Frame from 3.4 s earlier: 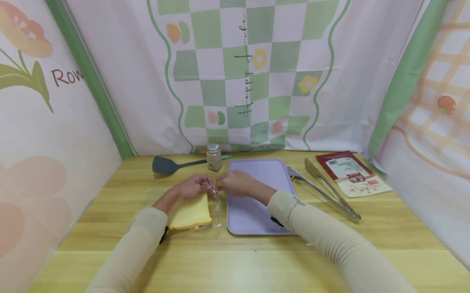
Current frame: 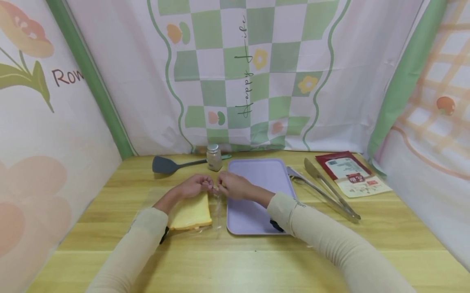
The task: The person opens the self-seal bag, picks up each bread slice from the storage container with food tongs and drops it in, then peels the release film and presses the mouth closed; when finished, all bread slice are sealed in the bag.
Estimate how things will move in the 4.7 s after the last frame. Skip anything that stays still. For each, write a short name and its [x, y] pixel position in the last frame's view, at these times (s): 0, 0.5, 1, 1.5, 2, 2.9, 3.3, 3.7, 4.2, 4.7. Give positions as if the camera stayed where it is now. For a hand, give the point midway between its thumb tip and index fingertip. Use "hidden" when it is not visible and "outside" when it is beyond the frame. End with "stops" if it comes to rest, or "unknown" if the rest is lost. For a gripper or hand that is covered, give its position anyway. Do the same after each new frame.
thin clear release film strip: hidden hidden [220, 203] [220, 212] [222, 228] [243, 253] [289, 258] [312, 217] [313, 227] [312, 228]
right hand: [229, 185] [228, 186] [230, 185] [230, 198] [238, 221] [284, 258] [313, 237] [333, 199] [331, 193] [319, 189]

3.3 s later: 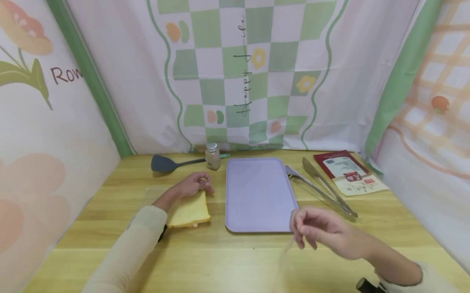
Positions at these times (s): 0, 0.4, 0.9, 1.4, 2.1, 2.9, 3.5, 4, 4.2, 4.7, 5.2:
clear self-seal bag with bread slices: [188, 209] [188, 210] [188, 210] [188, 210] [188, 209] [188, 209] [187, 208] [190, 206] [195, 203] [219, 183] [243, 192]
thin clear release film strip: [286, 251] [310, 215] [311, 225] [314, 234] stops
left hand: [218, 185] [218, 186] [220, 186] [220, 184] [218, 185] [214, 187] [213, 185] [206, 174] [203, 170] [198, 154] [214, 148]
right hand: [310, 234] [330, 196] [329, 192] [317, 187] [243, 223] [219, 235] [212, 233] [230, 224] [239, 212] [268, 171] [289, 155]

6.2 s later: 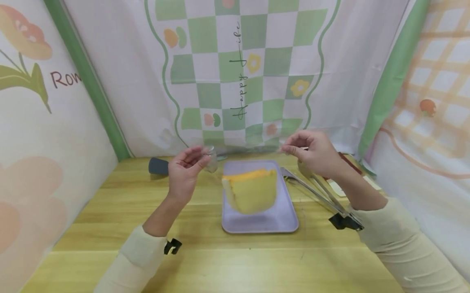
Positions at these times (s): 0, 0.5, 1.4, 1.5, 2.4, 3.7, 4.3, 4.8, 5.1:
clear self-seal bag with bread slices: [250, 188] [253, 190] [253, 186] [253, 186] [261, 198] [257, 203] [258, 196] [258, 191] [257, 192]
left hand: [217, 154] [222, 156] [222, 153] [221, 154] [221, 171] [217, 165] [225, 165] [225, 161] [224, 161]
right hand: [293, 148] [293, 147] [294, 153] [294, 153] [309, 156] [309, 170] [306, 166] [309, 161] [300, 159]

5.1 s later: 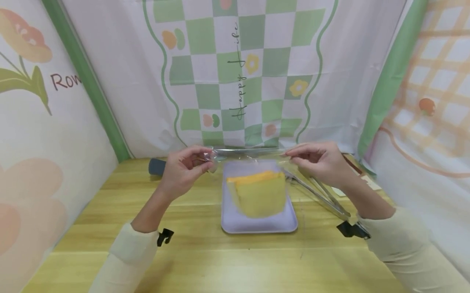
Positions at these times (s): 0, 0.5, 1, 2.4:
clear self-seal bag with bread slices: [256, 191] [249, 187] [226, 185] [191, 204]
left hand: [222, 161] [214, 163] [192, 163] [170, 169]
right hand: [299, 158] [288, 160] [265, 161] [227, 171]

